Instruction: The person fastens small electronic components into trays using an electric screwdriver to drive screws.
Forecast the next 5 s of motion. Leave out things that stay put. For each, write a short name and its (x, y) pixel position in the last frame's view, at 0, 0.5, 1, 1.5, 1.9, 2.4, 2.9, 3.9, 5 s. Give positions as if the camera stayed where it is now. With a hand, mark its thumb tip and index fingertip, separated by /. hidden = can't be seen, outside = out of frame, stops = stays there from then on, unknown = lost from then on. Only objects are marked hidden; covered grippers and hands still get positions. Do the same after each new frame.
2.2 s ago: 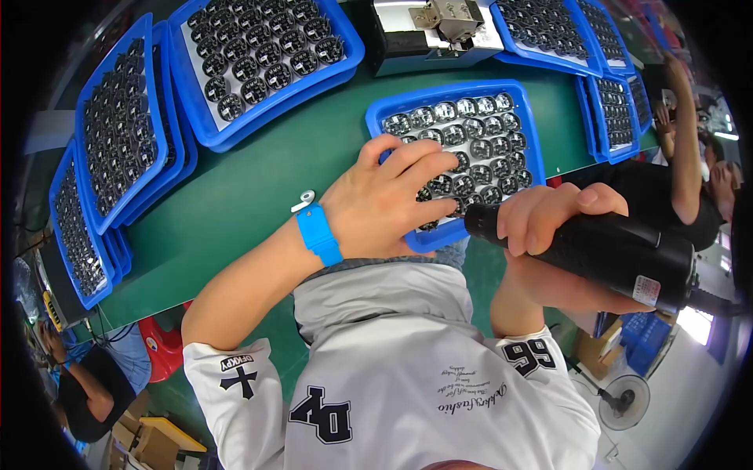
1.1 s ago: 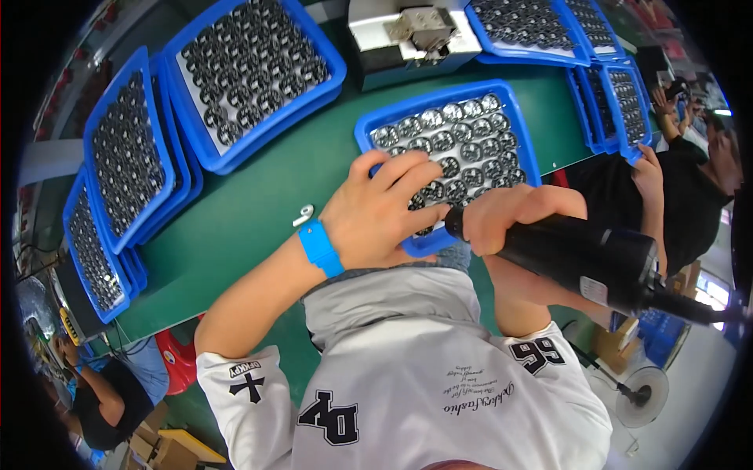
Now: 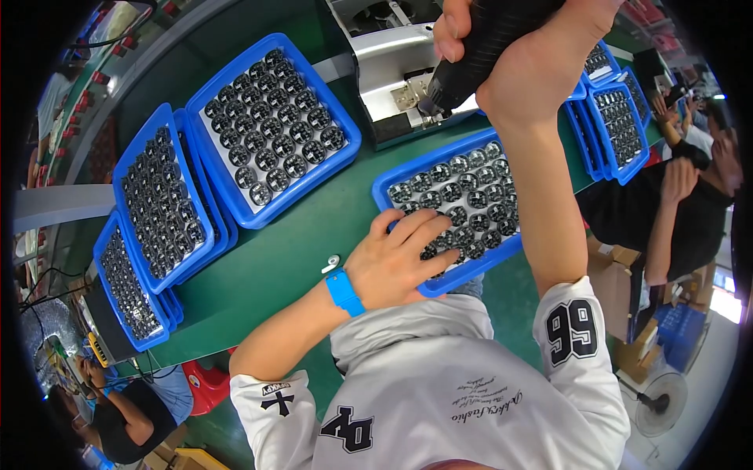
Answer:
black electric screwdriver: (488, 41) (502, 34) (499, 34) (519, 38) (469, 30) (618, 229) (622, 257) (601, 250) (575, 244)
left hand: (440, 288)/(455, 256) (440, 284)/(454, 256) (442, 291)/(454, 256) (443, 292)/(455, 255) (441, 292)/(455, 254) (437, 288)/(453, 255) (449, 285)/(457, 245) (454, 281)/(465, 250) (460, 272)/(466, 248)

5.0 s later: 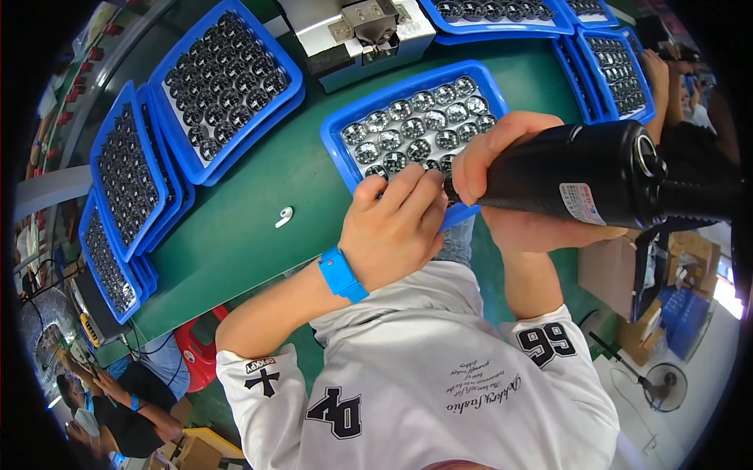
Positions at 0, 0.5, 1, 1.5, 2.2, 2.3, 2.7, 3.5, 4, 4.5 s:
black electric screwdriver: (559, 176) (601, 11) outside (605, 184) (566, 185) (565, 185) (551, 208) (623, 60) outside (624, 168)
left hand: (434, 227)/(438, 198) (436, 230)/(442, 192) (435, 236)/(448, 190) (432, 246)/(445, 191) (437, 245)/(441, 192) (436, 246)/(442, 193) (433, 240)/(441, 193) (433, 238)/(443, 193) (439, 252)/(451, 199) (445, 247)/(451, 199)

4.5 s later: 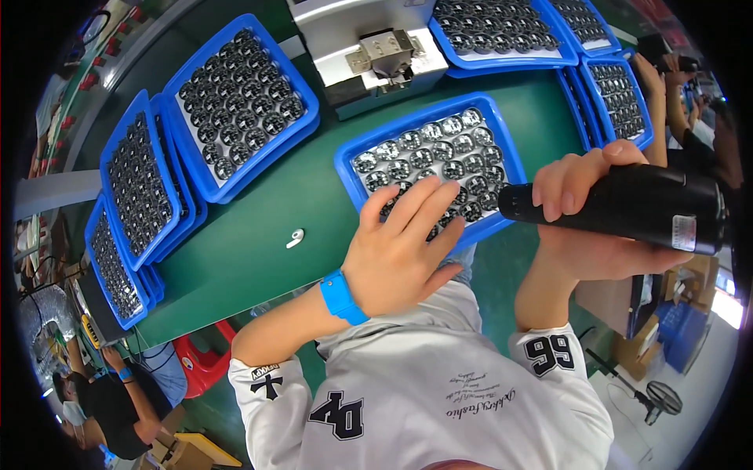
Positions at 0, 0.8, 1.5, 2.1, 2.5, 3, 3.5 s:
black electric screwdriver: (618, 206) (589, 194) (576, 199) outside outside outside (575, 25)
left hand: (448, 271)/(456, 226) (454, 255)/(466, 217) stops
right hand: (688, 273)/(614, 135) (655, 249)/(544, 132) (646, 265)/(523, 155) unknown

